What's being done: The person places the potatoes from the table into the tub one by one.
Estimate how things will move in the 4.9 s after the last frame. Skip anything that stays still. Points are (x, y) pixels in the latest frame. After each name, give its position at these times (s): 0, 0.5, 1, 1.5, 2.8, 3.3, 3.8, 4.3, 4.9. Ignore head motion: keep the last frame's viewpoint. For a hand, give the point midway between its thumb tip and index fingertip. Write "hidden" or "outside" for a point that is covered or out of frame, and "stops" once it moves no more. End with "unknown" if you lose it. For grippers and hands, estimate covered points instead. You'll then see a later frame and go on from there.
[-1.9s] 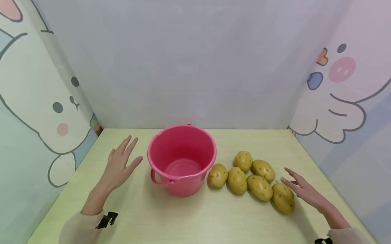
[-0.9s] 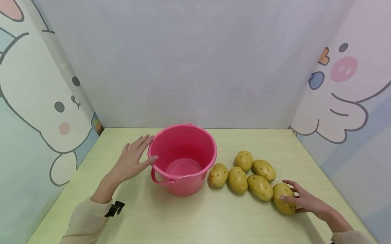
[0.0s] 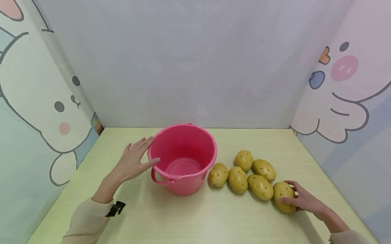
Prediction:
yellow potato: (285, 197) (287, 188) (287, 179) (280, 170) (254, 149) (240, 139) (220, 134) (200, 132) (184, 139)
right hand: (286, 193) (289, 184) (289, 175) (280, 166) (249, 149) (235, 140) (216, 135) (196, 134) (179, 141)

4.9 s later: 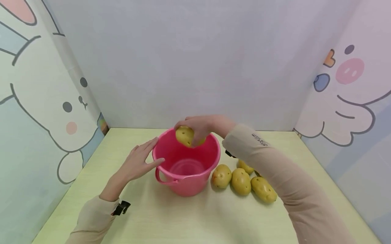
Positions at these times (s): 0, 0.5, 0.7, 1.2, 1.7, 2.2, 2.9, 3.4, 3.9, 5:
yellow potato: (189, 137) (185, 140) (183, 141) (186, 173) stops
right hand: (183, 141) (177, 143) (175, 145) (174, 148) (177, 143) (187, 135) (215, 131) (232, 140) (240, 149) (246, 165)

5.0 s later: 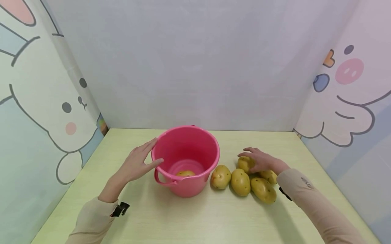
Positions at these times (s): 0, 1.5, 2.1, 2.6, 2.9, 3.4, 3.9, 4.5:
yellow potato: (246, 163) (245, 163) (244, 160) (244, 158) (244, 158) (244, 159) (241, 161) (237, 157)

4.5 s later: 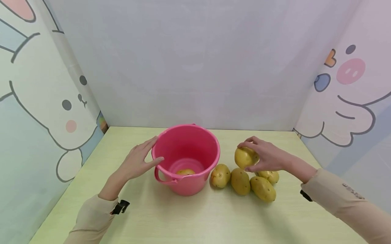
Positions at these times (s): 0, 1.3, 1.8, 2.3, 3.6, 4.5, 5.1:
yellow potato: (246, 157) (236, 132) (219, 130) (203, 129) (179, 134) (181, 155) (192, 163)
right hand: (243, 161) (233, 133) (216, 132) (199, 132) (176, 136) (174, 143) (182, 135)

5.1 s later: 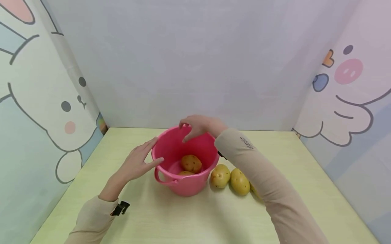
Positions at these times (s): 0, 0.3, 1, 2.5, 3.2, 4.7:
right hand: (181, 136) (188, 132) (210, 130) (227, 166) (223, 176) (215, 182)

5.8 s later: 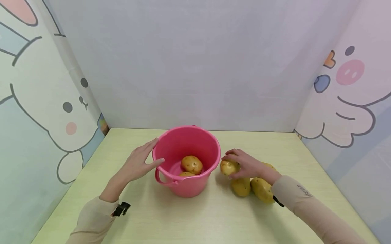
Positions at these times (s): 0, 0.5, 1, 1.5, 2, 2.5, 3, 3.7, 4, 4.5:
yellow potato with a reddish patch: (230, 167) (238, 162) (243, 157) (246, 151) (243, 147) (235, 146) (223, 144) (203, 140) (197, 140) (188, 139)
right hand: (226, 171) (234, 167) (240, 162) (242, 156) (240, 153) (231, 152) (218, 151) (198, 145) (192, 145) (183, 144)

